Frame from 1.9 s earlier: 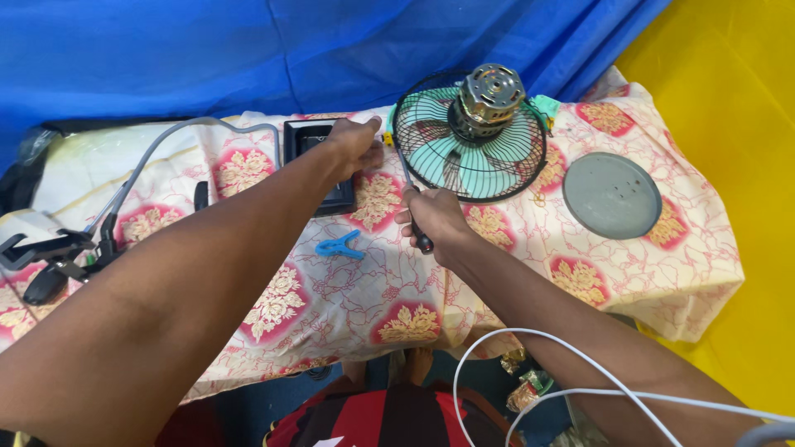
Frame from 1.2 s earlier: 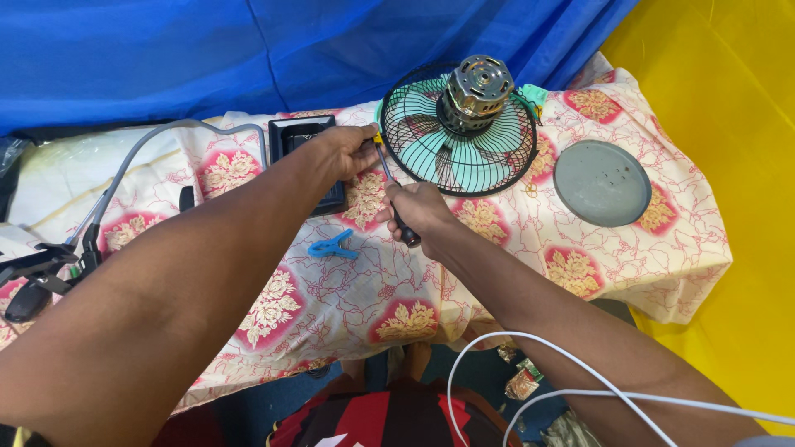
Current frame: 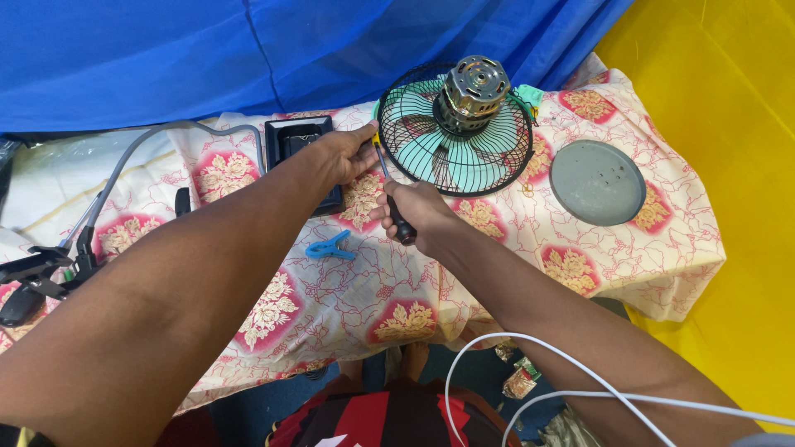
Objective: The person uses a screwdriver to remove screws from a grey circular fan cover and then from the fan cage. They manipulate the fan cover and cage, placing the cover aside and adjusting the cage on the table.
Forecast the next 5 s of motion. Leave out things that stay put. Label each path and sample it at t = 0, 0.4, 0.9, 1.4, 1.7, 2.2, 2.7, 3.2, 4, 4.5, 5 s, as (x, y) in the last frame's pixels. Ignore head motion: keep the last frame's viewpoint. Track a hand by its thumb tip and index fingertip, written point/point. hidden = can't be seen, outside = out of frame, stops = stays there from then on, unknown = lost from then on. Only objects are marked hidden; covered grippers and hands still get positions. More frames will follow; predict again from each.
black-handled screwdriver: (394, 207) (393, 205) (396, 209) (398, 205) (400, 201) (400, 199) (395, 201) (392, 199) (393, 196) (393, 198) (411, 197)
fan cage with motor and teal blades: (456, 130) (457, 129) (457, 131) (459, 131) (456, 130) (458, 136) (459, 135) (458, 136) (458, 139) (458, 142) (471, 136)
right hand: (388, 180)/(384, 201) (378, 185)/(383, 197) (392, 181)/(383, 204) (397, 186)/(383, 206) (392, 183)/(394, 200) (405, 179)/(383, 203) (381, 191)/(388, 205) (381, 186)/(392, 199) (381, 187)/(392, 200) (378, 195)/(388, 207) (395, 195)/(404, 211)

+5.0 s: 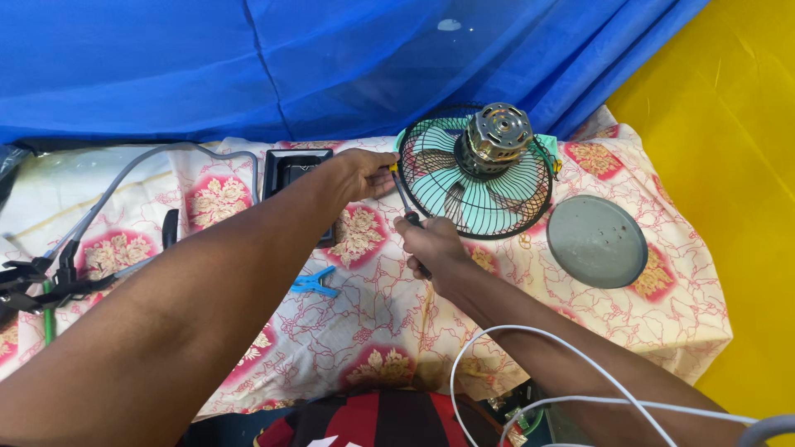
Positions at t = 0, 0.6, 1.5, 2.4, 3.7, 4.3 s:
black-handled screwdriver: (414, 226) (550, 137) (570, 149) (579, 135) (617, 166) (495, 188)
fan cage with motor and teal blades: (476, 171) (474, 171) (478, 173) (488, 177) (510, 193) (498, 190)
small yellow plastic clip: (394, 168) (393, 165) (395, 172) (405, 174) (426, 181) (413, 176)
left hand: (398, 157)/(394, 165) (399, 156)/(394, 164) (401, 163)/(396, 170) (410, 166)/(408, 171) (429, 173)/(429, 177) (411, 168)/(414, 178)
right hand: (398, 223)/(405, 239) (527, 123)/(540, 151) (549, 146)/(557, 169) (554, 151)/(566, 153) (605, 178)/(620, 173) (483, 201)/(500, 203)

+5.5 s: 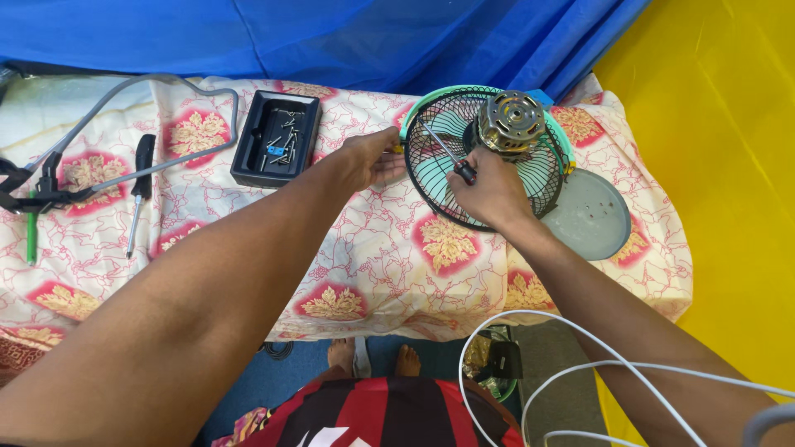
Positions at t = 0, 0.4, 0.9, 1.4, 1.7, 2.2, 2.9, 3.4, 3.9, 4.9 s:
black-handled screwdriver: (461, 168) (443, 170) (424, 195) (418, 196) (418, 195) (414, 198) (409, 206) (405, 214) (411, 210) (415, 210)
right hand: (449, 178)/(467, 178) (432, 178)/(452, 179) (411, 191)/(417, 213) (406, 195)/(408, 213) (406, 193)/(409, 211) (403, 195)/(406, 215) (411, 190)/(401, 209) (401, 188)/(399, 208) (399, 196)/(406, 208) (405, 190)/(409, 206)

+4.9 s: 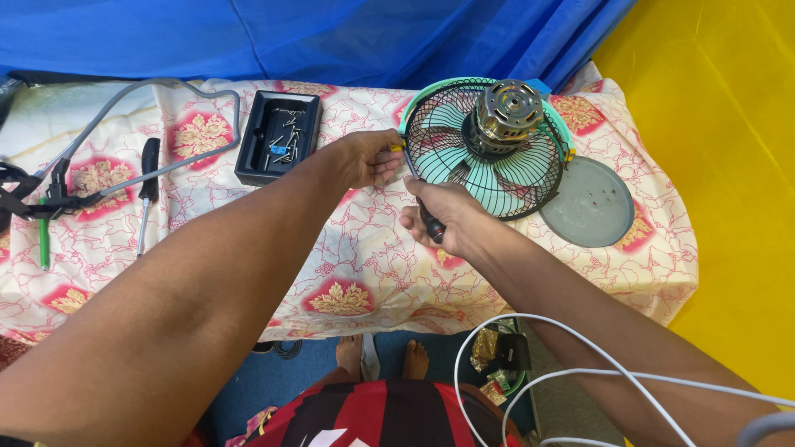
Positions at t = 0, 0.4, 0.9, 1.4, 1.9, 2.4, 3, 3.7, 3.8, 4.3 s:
black-handled screwdriver: (422, 202) (426, 195) (429, 185) (456, 144) (475, 128) (454, 113) (399, 116) (365, 114) (398, 119) (475, 147)
fan cage with motor and teal blades: (487, 149) (490, 153) (501, 158) (501, 158) (501, 158) (501, 158) (501, 158) (501, 158) (501, 158) (495, 150)
small yellow plastic clip: (396, 148) (402, 136) (383, 125) (418, 134) (434, 132) (415, 120) (352, 99) hidden hidden hidden
left hand: (403, 141)/(399, 150) (397, 132)/(394, 140) (381, 119)/(382, 125) (416, 126)/(417, 131) (433, 120)/(439, 123) (414, 110)/(419, 115) (357, 88)/(361, 98) (314, 61)/(316, 60) (357, 85)/(356, 90) (410, 109)/(403, 133)
right hand: (411, 183)/(415, 199) (415, 177)/(424, 193) (414, 171)/(429, 190) (426, 139)/(430, 151) (442, 131)/(450, 133) (424, 118)/(429, 120) (381, 119)/(383, 139) (346, 119)/(353, 133) (378, 123)/(383, 138) (454, 145)/(456, 161)

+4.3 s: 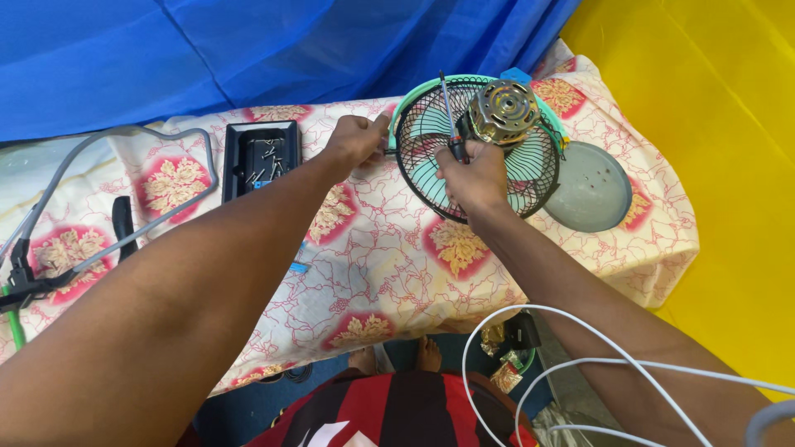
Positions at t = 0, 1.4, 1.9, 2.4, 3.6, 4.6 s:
black-handled screwdriver: (457, 148) (600, 148) (582, 151) (587, 181) (587, 181) (580, 189)
fan cage with motor and teal blades: (477, 148) (487, 137) (487, 139) (471, 136) (461, 137) (457, 141)
left hand: (388, 118)/(385, 142) (394, 104)/(396, 104) (400, 70)/(397, 75) (562, 137)/(555, 109) (543, 169)/(536, 135) (540, 172)/(542, 135)
right hand: (437, 149)/(440, 164) (582, 147)/(581, 150) (565, 147)/(562, 157) (585, 171)/(579, 166) (582, 184)/(582, 171) (577, 187)/(575, 172)

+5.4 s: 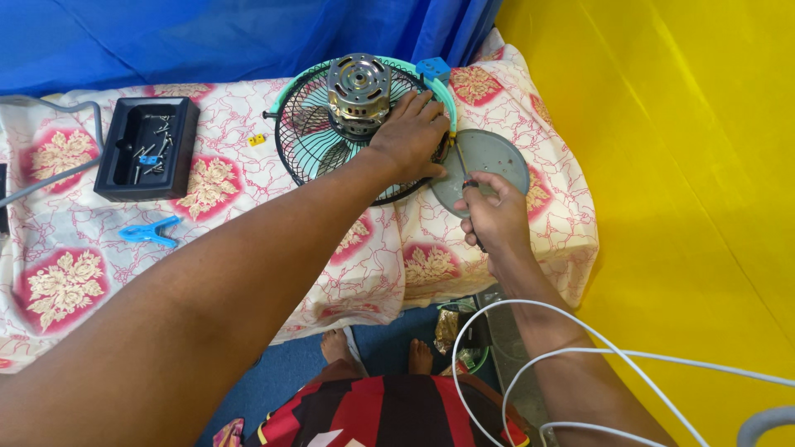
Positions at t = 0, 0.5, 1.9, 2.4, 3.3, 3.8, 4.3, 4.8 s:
left hand: (441, 177)/(445, 122) (446, 174)/(451, 123) (456, 164)/(449, 124) (453, 165)/(449, 125) (448, 159)/(451, 122) stops
right hand: (466, 191)/(470, 176) (462, 186)/(464, 175) (468, 183)/(467, 175) (463, 184)/(465, 175) (465, 185)/(449, 193) (453, 178)/(460, 192) stops

